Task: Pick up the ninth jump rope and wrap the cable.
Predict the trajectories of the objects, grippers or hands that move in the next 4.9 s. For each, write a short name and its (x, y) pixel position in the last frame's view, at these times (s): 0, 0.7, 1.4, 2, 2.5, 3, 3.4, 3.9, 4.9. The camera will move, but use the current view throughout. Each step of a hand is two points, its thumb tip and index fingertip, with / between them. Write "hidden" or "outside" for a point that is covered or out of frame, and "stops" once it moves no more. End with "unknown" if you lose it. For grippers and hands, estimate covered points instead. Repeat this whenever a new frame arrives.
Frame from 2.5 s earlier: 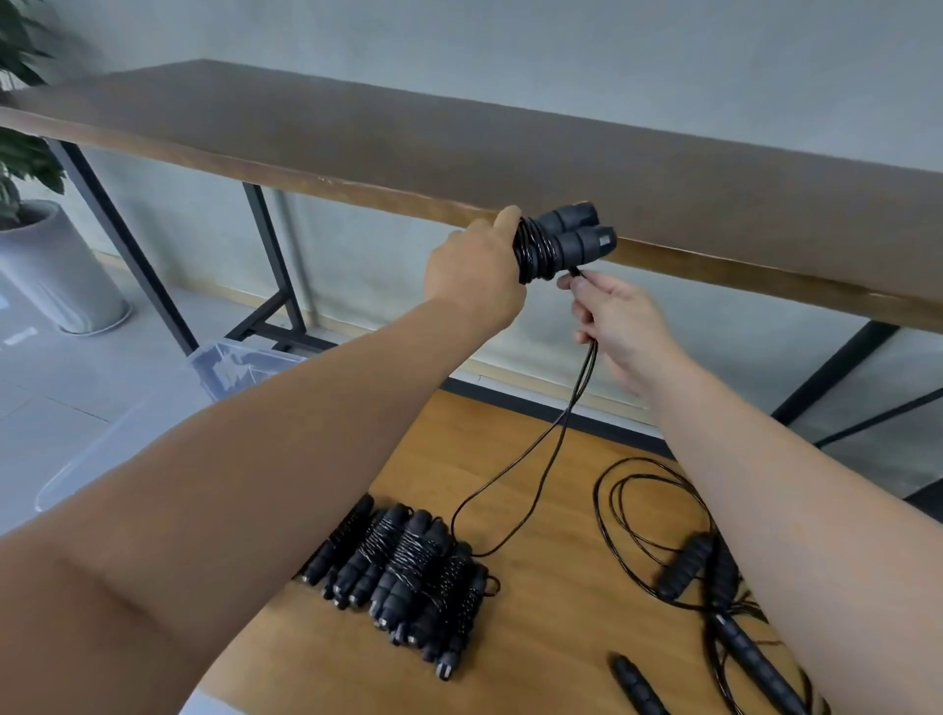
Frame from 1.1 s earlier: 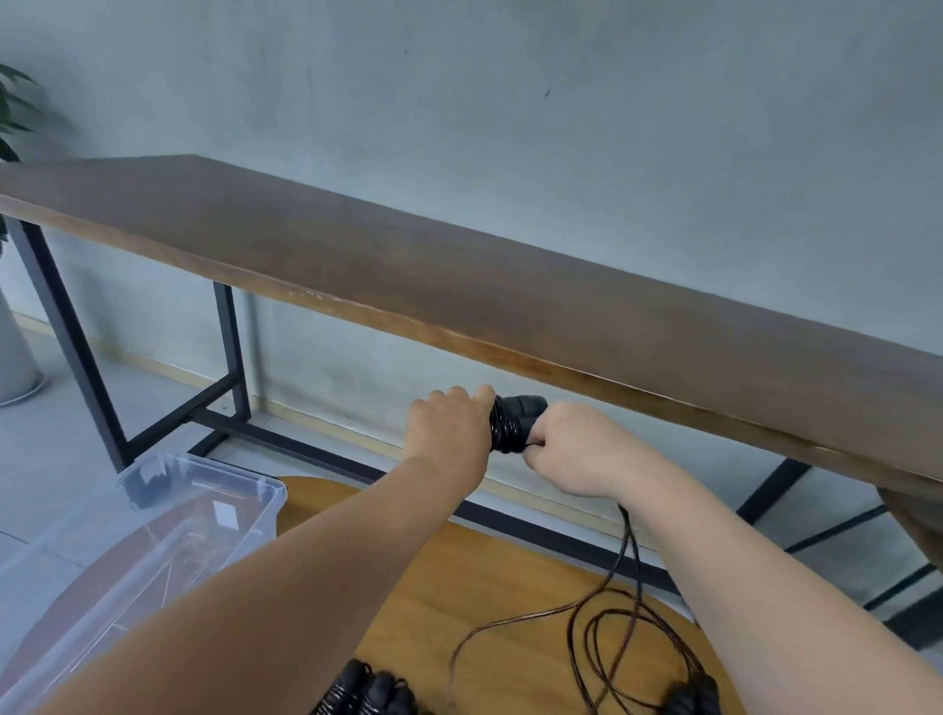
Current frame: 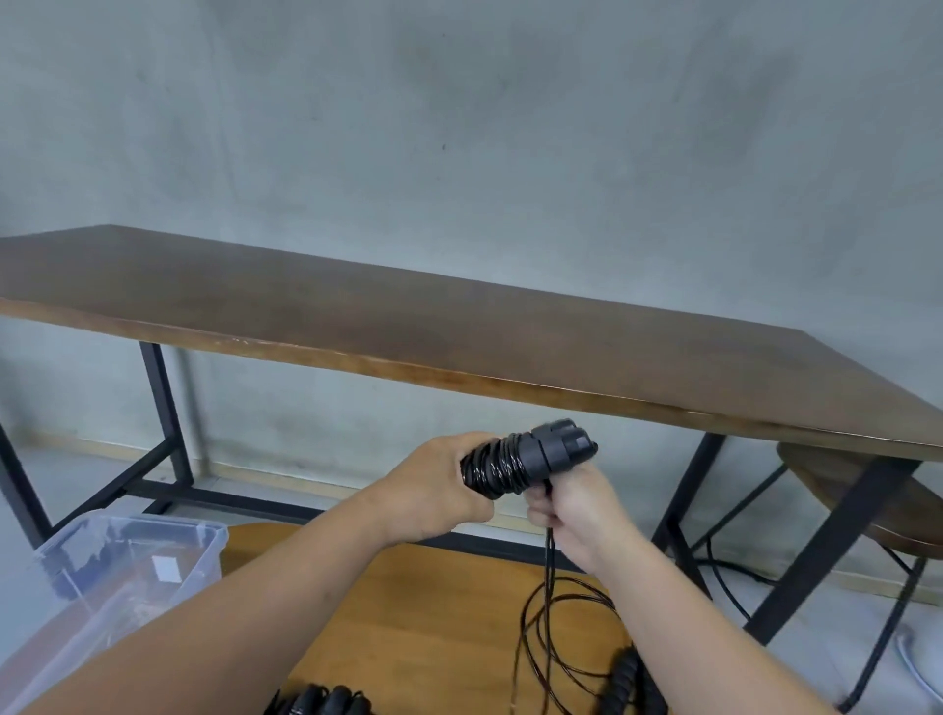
black jump rope with foam handles: (508, 463) (500, 478) (527, 532) (483, 464) (472, 489) (479, 539) (481, 534) (470, 486) (488, 496)
left hand: (483, 505)/(517, 459) (463, 485)/(481, 442) (494, 562)/(546, 523) (475, 524)/(496, 479) (440, 512)/(459, 462) (436, 543)/(485, 490) (442, 579)/(481, 559) (455, 546)/(481, 511) (521, 548)/(461, 455)
right hand: (530, 453)/(516, 465) (530, 513)/(542, 539) (544, 492)/(545, 497) (534, 477)/(513, 490) (512, 526)/(527, 554) (504, 527)/(519, 523) (492, 490)/(512, 504) (525, 480)/(517, 477) (517, 456)/(515, 507)

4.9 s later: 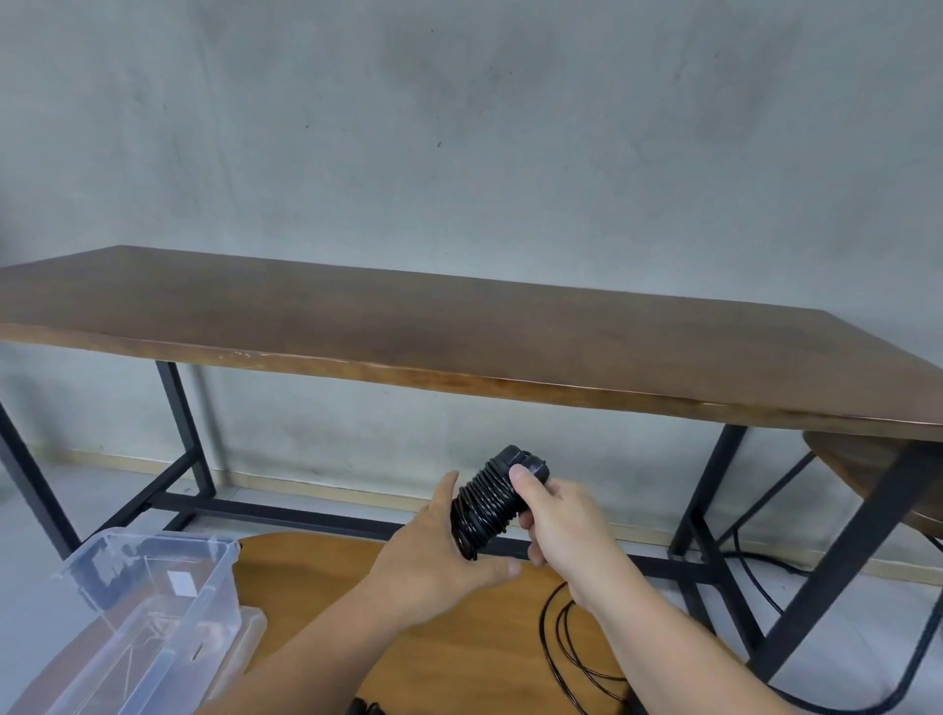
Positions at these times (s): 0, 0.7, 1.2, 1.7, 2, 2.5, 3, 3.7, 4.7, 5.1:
black jump rope with foam handles: (488, 504) (484, 532) (482, 539) (485, 536) (499, 548) (484, 529) (492, 541) (489, 553) (499, 539) (509, 542)
left hand: (523, 559)/(460, 461) (532, 505)/(528, 485) (504, 480)/(532, 512) (483, 466)/(544, 493) (500, 479)/(564, 511) (482, 460)/(539, 479) (494, 472)/(550, 503) (503, 487)/(547, 509) (518, 482)/(549, 513) (529, 486)/(558, 520)
right hand: (515, 462)/(516, 515) (533, 482)/(511, 530) (573, 463)/(545, 472) (544, 476)/(538, 452) (549, 453)/(561, 433) (536, 468)/(537, 440) (547, 457)/(527, 466) (537, 497)/(535, 521) (542, 480)/(543, 498) (557, 475)/(551, 481)

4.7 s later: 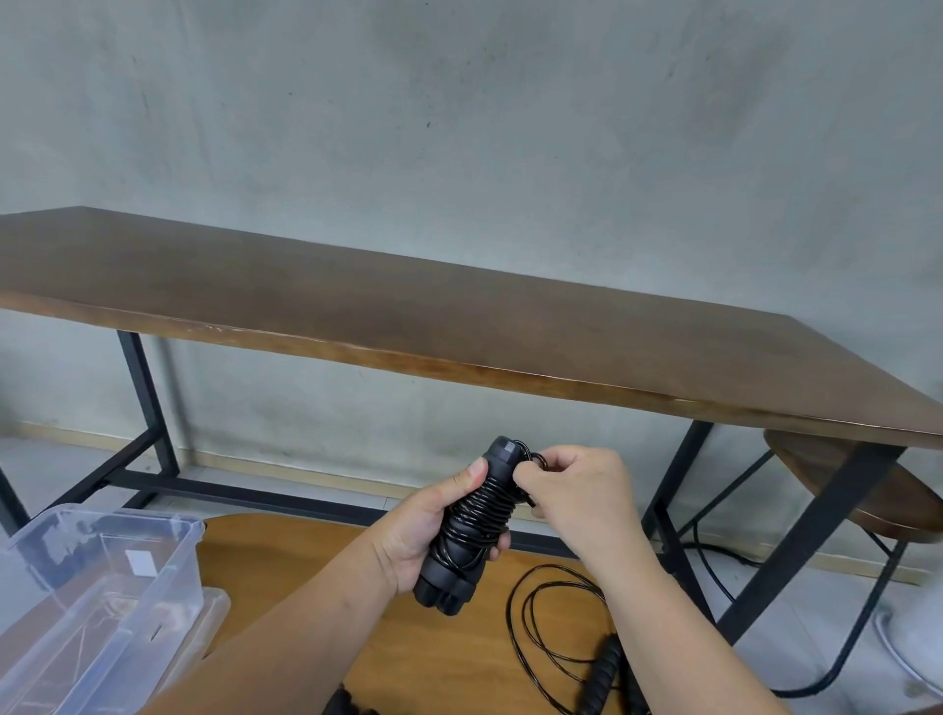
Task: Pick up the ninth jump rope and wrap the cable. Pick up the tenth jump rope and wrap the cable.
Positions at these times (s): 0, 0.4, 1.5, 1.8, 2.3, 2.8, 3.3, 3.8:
black jump rope with foam handles: (474, 523) (485, 526) (482, 517) (481, 521) (487, 543) (492, 546) (476, 524) (473, 513)
left hand: (497, 468)/(525, 499) (508, 472)/(533, 506) (502, 460)/(536, 484) (504, 464)/(532, 491) (518, 496)/(521, 518) (527, 503)/(528, 521) (502, 470)/(520, 498) (492, 454)/(521, 484)
right hand: (520, 467)/(520, 484) (535, 462)/(529, 467) (540, 446)/(525, 444) (550, 457)/(522, 463) (537, 488)/(533, 500) (546, 490)/(558, 459) (533, 492)/(532, 454) (524, 499)/(514, 456)

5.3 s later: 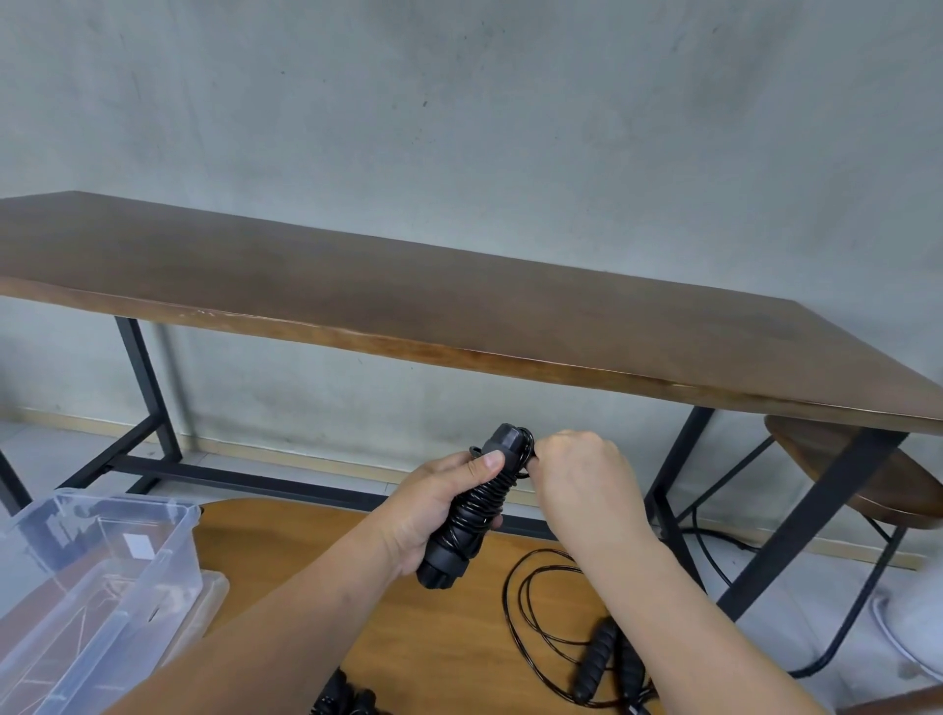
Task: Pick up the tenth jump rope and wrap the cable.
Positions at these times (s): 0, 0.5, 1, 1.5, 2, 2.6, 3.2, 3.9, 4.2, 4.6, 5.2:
black jump rope with foam handles: (474, 506) (471, 498) (472, 499) (473, 505) (470, 496) (467, 491) (454, 517) (425, 544) (365, 562) (251, 661) (220, 703)
left hand: (503, 461)/(510, 479) (505, 449)/(508, 467) (504, 453)/(510, 468) (512, 461)/(511, 474) (509, 458)/(504, 468) (508, 454)/(496, 444) (487, 471)/(487, 470) (414, 478)/(437, 486) (346, 510)/(368, 521) (244, 614)/(257, 613) (214, 654)/(220, 651)
right hand: (541, 449)/(536, 467) (508, 445)/(525, 488) (546, 439)/(519, 465) (545, 438)/(522, 471) (522, 443)/(509, 450) (521, 474)/(543, 477) (544, 492)/(557, 493) (448, 511)/(444, 503) (393, 540)/(398, 530) (282, 639)/(288, 649) (246, 676)/(259, 691)

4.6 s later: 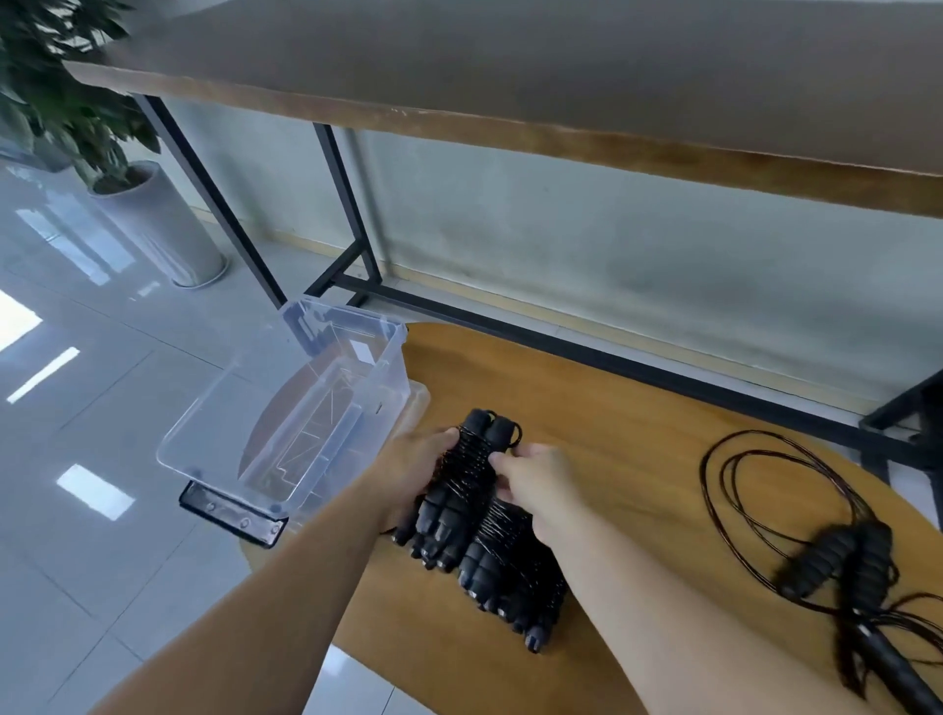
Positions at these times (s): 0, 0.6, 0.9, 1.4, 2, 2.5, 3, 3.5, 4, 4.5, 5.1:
black jump rope with foam handles: (464, 475) (447, 501) (446, 503) (420, 464) stops
black jump rope with foam handles: (893, 666) (893, 666) (893, 666) (893, 666) (893, 666) (893, 666) (905, 706) (903, 699) (783, 640) (754, 603) (799, 496)
left hand: (456, 433)/(466, 433) (428, 453)/(431, 450) (424, 459)/(425, 455) (491, 423)/(487, 460) (780, 603)/(761, 620) (808, 656)/(793, 654) (917, 673)/(932, 652) (925, 669)/outside (778, 597)/(792, 582) (770, 567)/(764, 576) (811, 458)/(835, 446)
right hand: (489, 461)/(493, 470) (452, 475)/(463, 488) (461, 489)/(474, 484) (521, 436)/(511, 468) (884, 632)/(858, 657) outside (846, 709)/(846, 711) (814, 706)/(804, 704) (790, 690)/(729, 689) (740, 619)/(727, 644) (795, 491)/(779, 516)

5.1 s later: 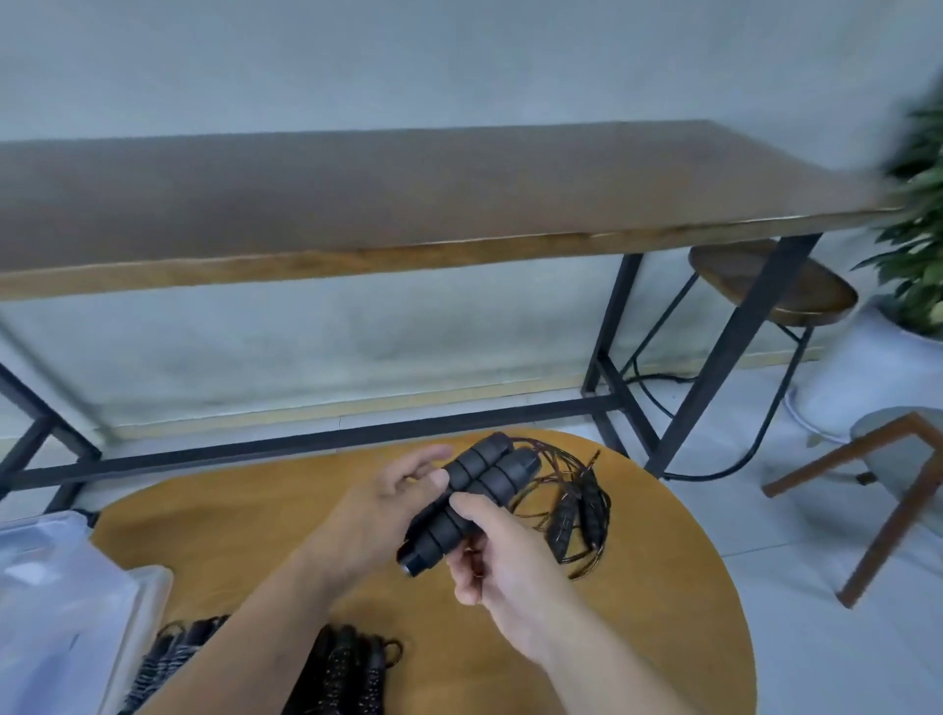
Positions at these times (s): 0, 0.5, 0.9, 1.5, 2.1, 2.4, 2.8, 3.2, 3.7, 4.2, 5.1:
black jump rope with foam handles: (469, 498) (473, 398) (460, 335) (409, 271) (414, 322) (350, 334) (366, 398) (389, 415) (350, 349) (327, 350) (402, 467)
left hand: (446, 471)/(462, 452) (479, 454)/(471, 361) (464, 379)/(445, 325) (408, 295)/(408, 316) (406, 343)/(414, 368) (358, 369)/(349, 345) (363, 460)/(370, 377) (347, 498)/(361, 411) (319, 444)/(311, 353) (328, 418)/(317, 332) (347, 542)/(390, 428)
right hand: (447, 502)/(448, 528) (449, 402)/(442, 431) (562, 288)/(512, 357) (484, 342)/(456, 380) (394, 368)/(412, 453) (391, 420)/(408, 452) (344, 363)/(363, 361) (327, 361)/(339, 354) (317, 378)/(308, 388) (325, 433)/(320, 485) (342, 425)/(370, 393)

